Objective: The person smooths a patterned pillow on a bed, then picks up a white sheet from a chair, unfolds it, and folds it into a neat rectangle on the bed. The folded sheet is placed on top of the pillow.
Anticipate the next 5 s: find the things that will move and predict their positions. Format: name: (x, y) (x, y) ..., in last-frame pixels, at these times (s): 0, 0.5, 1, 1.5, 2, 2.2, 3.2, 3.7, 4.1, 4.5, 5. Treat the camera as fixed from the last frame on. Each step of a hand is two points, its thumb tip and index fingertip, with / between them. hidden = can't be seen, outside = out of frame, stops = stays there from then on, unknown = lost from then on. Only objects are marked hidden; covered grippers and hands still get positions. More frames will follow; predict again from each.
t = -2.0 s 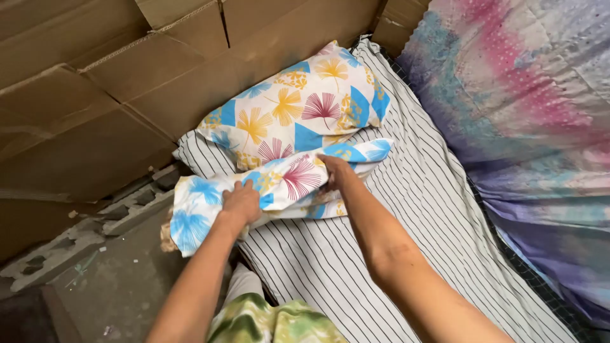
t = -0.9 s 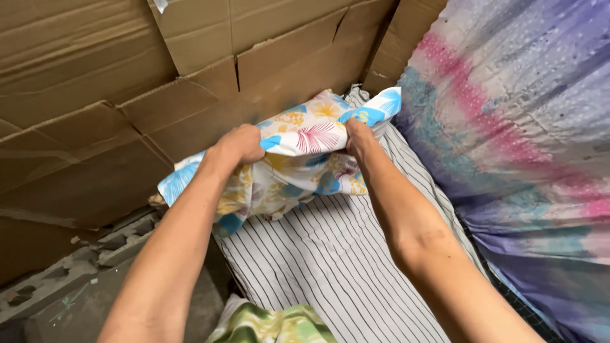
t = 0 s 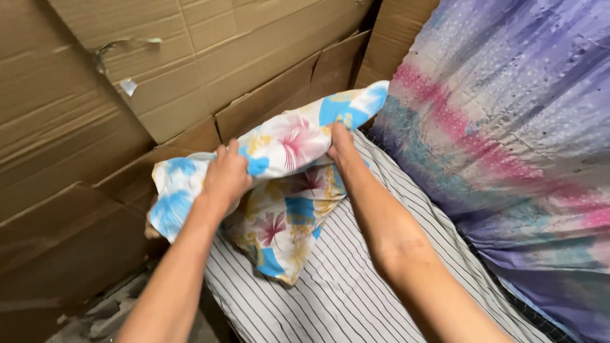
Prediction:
floral patterned pillow: (276, 152) (282, 170) (285, 181) (290, 188) (285, 186) (285, 187) (288, 194) (298, 188) (302, 189) (306, 198) (309, 176)
left hand: (244, 176)/(241, 170) (271, 213)/(271, 206) (293, 232)/(283, 213) (263, 201)/(261, 182) (277, 177)/(279, 166) (286, 176)/(289, 165) (307, 157)/(313, 147) (322, 139)/(322, 134) (329, 130)/(323, 125) (324, 129)/(312, 123) (321, 101)/(317, 93)
right hand: (320, 127)/(331, 128) (321, 144)/(325, 142) (331, 157)/(337, 159) (338, 180)/(363, 182) (330, 163)/(356, 173) (333, 156)/(355, 170) (341, 173)/(362, 193) (364, 168)/(373, 190) (366, 178)/(365, 192) (370, 193)/(364, 200) (368, 157)/(365, 166)

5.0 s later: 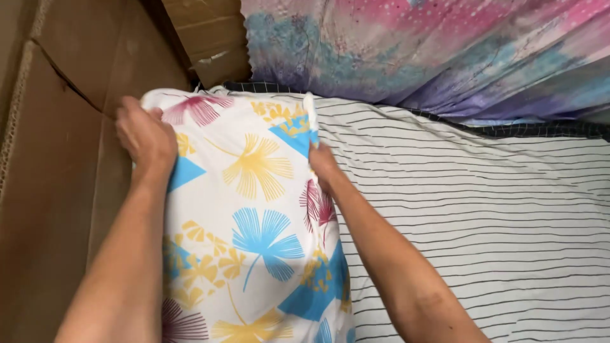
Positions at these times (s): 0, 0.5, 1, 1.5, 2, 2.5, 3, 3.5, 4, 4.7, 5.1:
floral patterned pillow: (253, 229) (254, 242) (247, 269) (242, 292) (243, 287) outside outside outside outside outside (252, 342)
left hand: (155, 113)/(133, 105) (277, 174)/(264, 154) (310, 231)/(299, 205) (309, 289)/(299, 259) outside/(298, 339) outside outside outside outside outside outside
right hand: (298, 136)/(298, 144) (320, 199)/(318, 210) (316, 253)/(329, 244) (322, 330)/(337, 303) (339, 334)/(341, 329) outside outside outside outside outside outside

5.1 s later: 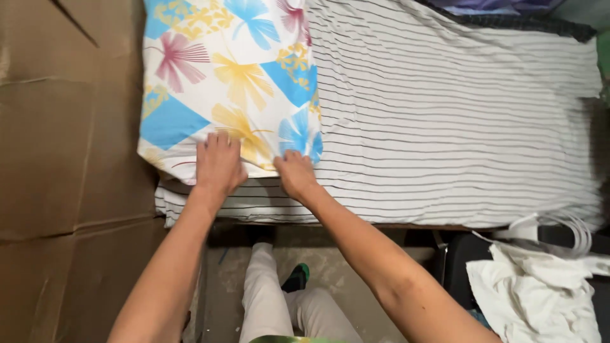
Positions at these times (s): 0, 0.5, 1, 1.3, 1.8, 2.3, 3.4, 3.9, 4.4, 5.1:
floral patterned pillow: (231, 76) (232, 60) (226, 21) (224, 11) outside (228, 19) (226, 34) (228, 39) (231, 62) (234, 72)
left hand: (239, 165)/(235, 145) (243, 124)/(231, 94) (235, 82)/(224, 57) (232, 42)/(227, 20) (240, 33)/(237, 6) (243, 64)/(237, 42) (233, 57)/(214, 30) (231, 69)/(213, 48) (241, 140)/(213, 102) (213, 159)/(210, 110)
right hand: (280, 169)/(280, 169) (251, 128)/(263, 101) (241, 102)/(263, 94) (229, 30)/(233, 16) (244, 18)/(249, 1) (248, 55)/(259, 39) (257, 45)/(277, 48) (239, 62)/(264, 52) (262, 167)/(285, 116) (270, 185)/(276, 182)

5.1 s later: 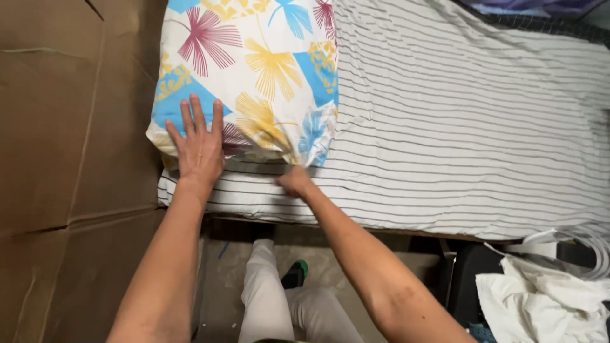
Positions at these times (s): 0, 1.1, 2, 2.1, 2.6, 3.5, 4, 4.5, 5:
floral patterned pillow: (248, 62) (270, 38) (340, 8) stops
white sheet: (543, 305) (543, 305) (543, 305) (543, 305) (543, 305) (543, 305) (524, 318) (519, 323) (569, 330)
left hand: (218, 155)/(219, 102) (259, 170)/(267, 130) (423, 162)/(434, 138) (444, 172)/(457, 148) (545, 250)/(561, 230) (582, 301)/(594, 305) (561, 295)/(564, 310) (546, 310)/(549, 314) outside
right hand: (276, 184)/(283, 181) (313, 167)/(320, 156) (505, 235)/(503, 218) (517, 243)/(515, 229) outside/(595, 333) outside outside/(575, 342) (602, 339)/outside outside

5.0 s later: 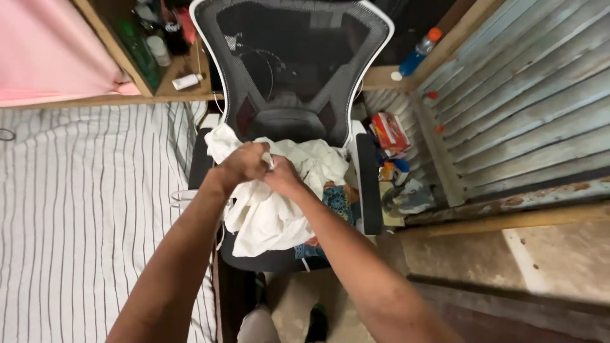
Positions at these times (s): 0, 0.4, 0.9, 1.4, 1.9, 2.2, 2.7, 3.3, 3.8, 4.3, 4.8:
white sheet: (269, 200) (284, 213) (299, 248) outside outside outside outside outside outside outside outside
left hand: (266, 166)/(273, 155) (264, 190)/(265, 163) (257, 171)/(250, 164) (91, 285)/(77, 260) outside outside outside unknown
right hand: (259, 174)/(262, 169) (274, 183)/(276, 169) (271, 238)/(270, 190) (158, 326)/(155, 294) outside outside unknown

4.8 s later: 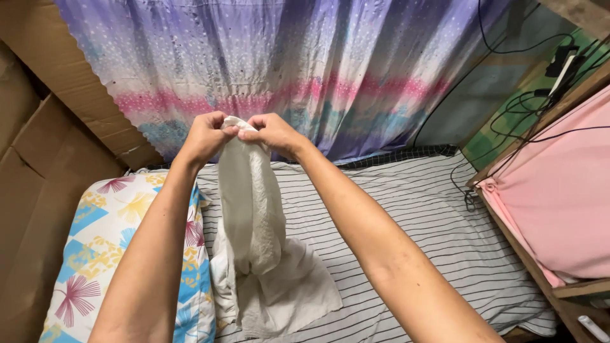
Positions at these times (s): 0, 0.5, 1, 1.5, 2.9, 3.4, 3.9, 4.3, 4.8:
white sheet: (259, 238) (257, 239) (255, 232) (255, 233) (266, 213) (258, 231) (264, 225) (262, 228) (271, 206)
left hand: (238, 128)/(237, 126) (235, 134)/(232, 134) (214, 135)/(214, 135) (240, 137)/(238, 137) (201, 166)/(206, 169) (250, 119)/(251, 121) (244, 171)/(243, 174) (256, 134)/(256, 135) (248, 154)/(246, 161)
right hand: (239, 136)/(241, 134) (231, 134)/(233, 128) (244, 125)/(246, 114) (230, 122)/(231, 123) (295, 107)/(298, 103) (251, 141)/(252, 132) (277, 119)/(286, 110) (252, 157)/(255, 144) (288, 114)/(300, 106)

